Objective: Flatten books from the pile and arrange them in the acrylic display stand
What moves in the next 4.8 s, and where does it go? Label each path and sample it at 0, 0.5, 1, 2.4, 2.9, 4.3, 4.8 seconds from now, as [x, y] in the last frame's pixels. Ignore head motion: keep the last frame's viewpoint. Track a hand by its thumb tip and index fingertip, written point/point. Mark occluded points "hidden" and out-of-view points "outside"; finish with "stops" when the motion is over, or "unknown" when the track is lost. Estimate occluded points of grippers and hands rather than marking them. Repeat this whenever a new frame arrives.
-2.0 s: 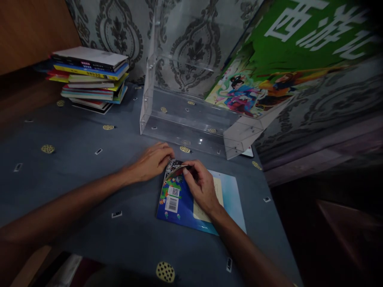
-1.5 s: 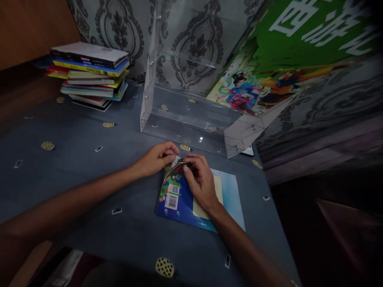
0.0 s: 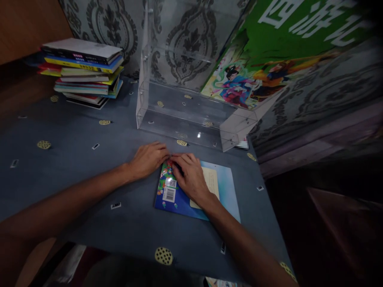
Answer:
blue picture book with carp cover: [196, 190] [195, 189] [196, 207] [204, 263] [206, 254] [197, 181] [198, 181]
left hand: [168, 156]/[167, 160] [167, 160]/[168, 157] [164, 173]/[168, 170] [152, 225]/[160, 211] [159, 217]/[158, 219] [168, 184]/[149, 190] [168, 185]/[149, 192]
right hand: [172, 165]/[166, 162] [189, 169]/[188, 157] [197, 191]/[197, 174] [265, 272]/[243, 235] [245, 259]/[239, 227] [224, 204]/[226, 200] [191, 206]/[187, 196]

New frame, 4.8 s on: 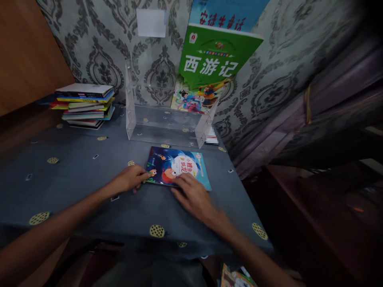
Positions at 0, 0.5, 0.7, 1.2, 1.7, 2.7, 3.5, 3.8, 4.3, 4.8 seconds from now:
blue picture book with carp cover: [178, 167] [177, 168] [177, 168] [177, 168] [178, 165] [167, 176] [161, 172] [159, 171] [161, 170] [161, 168]
left hand: [156, 174]/[142, 183] [159, 172]/[144, 182] [155, 170]/[144, 183] [147, 178]/[150, 174] [151, 178]/[149, 178] [167, 207]/[166, 211] [187, 204]/[185, 203] [185, 202]/[184, 201] [186, 202]/[183, 202] [184, 200]/[185, 197]
right hand: [175, 186]/[172, 182] [149, 185]/[150, 179] [149, 181]/[151, 179] [151, 178]/[151, 179] [157, 180]/[155, 175] [180, 162]/[177, 158] [153, 159]/[150, 151] [157, 158]/[154, 152] [174, 159]/[174, 149] [175, 158]/[174, 148]

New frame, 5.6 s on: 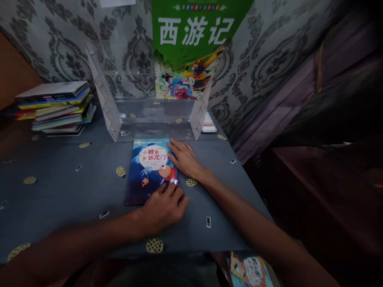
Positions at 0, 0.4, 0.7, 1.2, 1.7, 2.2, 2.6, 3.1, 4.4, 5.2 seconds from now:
left hand: [181, 200]/[180, 198] [182, 196]/[176, 194] [180, 190]/[177, 192] [175, 201]/[180, 197] [168, 201]/[181, 200] [153, 169]/[157, 163] [146, 157]/[145, 145] stops
right hand: [168, 154]/[166, 144] [170, 174]/[168, 157] [175, 180]/[170, 163] [175, 181]/[170, 163] [175, 182]/[169, 163] [171, 196]/[168, 165] [164, 176]/[162, 155] [162, 159]/[162, 145] [171, 206]/[165, 175] [179, 202]/[166, 189]

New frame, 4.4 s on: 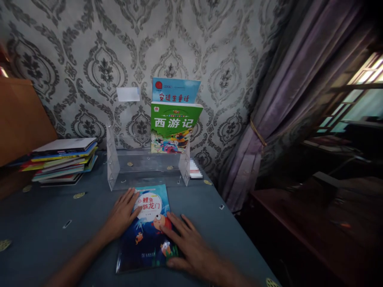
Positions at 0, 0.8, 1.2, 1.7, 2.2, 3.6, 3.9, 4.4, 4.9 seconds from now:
left hand: [139, 206]/[139, 193] [139, 206]/[138, 193] [139, 206]/[139, 194] [161, 194]/[163, 190] [160, 195]/[163, 189] [130, 204]/[128, 193] [136, 212]/[136, 202] [139, 215]/[138, 202] [140, 204]/[140, 194]
right hand: [166, 269]/[159, 226] [174, 263]/[160, 246] [182, 278]/[165, 260] [181, 278]/[166, 261] [181, 280]/[167, 262] [145, 236]/[147, 216] [149, 231]/[151, 213] [168, 182]/[167, 176] [173, 179]/[166, 186]

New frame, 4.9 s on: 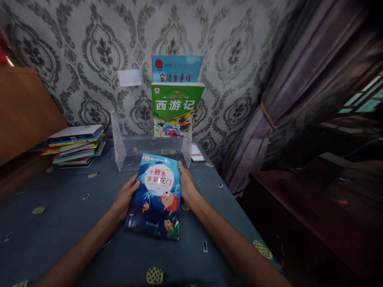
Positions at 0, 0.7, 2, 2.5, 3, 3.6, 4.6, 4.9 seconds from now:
blue picture book with carp cover: [156, 194] [155, 164] [170, 89] [168, 96] [171, 102] [172, 111] stops
left hand: [145, 180]/[146, 173] [134, 157]/[132, 151] [149, 84]/[147, 93] [149, 93]/[148, 101] [153, 100]/[150, 106] [154, 110]/[153, 112] [157, 113]/[152, 112] [158, 113]/[153, 112]
right hand: [175, 160]/[169, 166] [169, 195]/[167, 188] unknown

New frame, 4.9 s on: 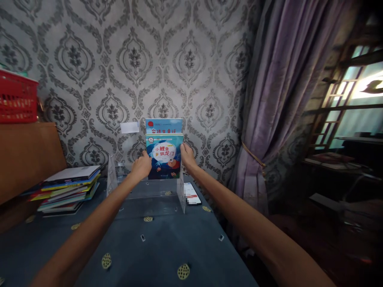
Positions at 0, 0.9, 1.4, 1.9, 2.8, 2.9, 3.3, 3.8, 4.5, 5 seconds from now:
left hand: [150, 158]/[146, 156] [145, 160]/[145, 156] [147, 159]/[146, 157] [146, 169]/[149, 166] [120, 202]/[128, 200] [117, 205]/[124, 202] [115, 201]/[123, 199] [144, 166]/[144, 167] [149, 164]/[146, 166] [149, 164]/[146, 165]

